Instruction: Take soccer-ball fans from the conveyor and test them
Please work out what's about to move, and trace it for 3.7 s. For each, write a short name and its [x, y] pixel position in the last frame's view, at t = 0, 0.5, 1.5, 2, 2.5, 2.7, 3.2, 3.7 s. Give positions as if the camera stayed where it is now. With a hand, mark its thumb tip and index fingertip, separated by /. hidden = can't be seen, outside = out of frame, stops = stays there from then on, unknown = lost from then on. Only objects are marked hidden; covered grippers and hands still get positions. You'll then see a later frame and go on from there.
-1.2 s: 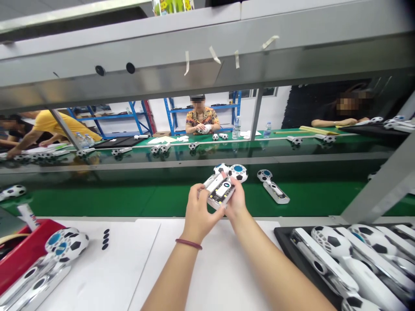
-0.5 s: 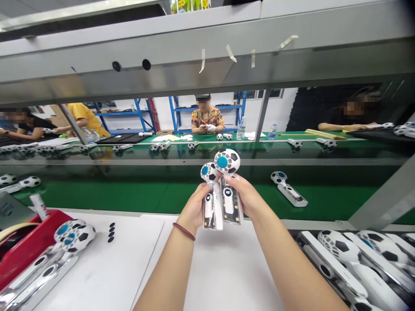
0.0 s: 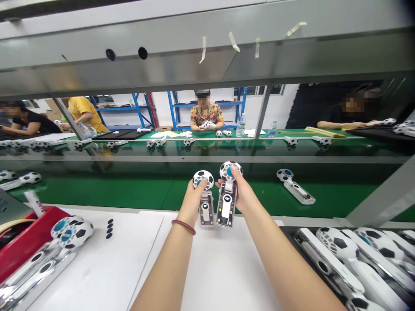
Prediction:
left hand: [206, 178]/[204, 177] [209, 188]/[199, 179] [205, 200]/[203, 194] [207, 202]/[206, 192] [206, 203]/[206, 192] [206, 204]/[206, 194] [209, 206]/[207, 194] [209, 207]/[208, 195]
right hand: [228, 167]/[226, 173] [221, 191]/[220, 180] [216, 199]/[220, 191] [216, 200]/[217, 189] [217, 201]/[217, 189] stops

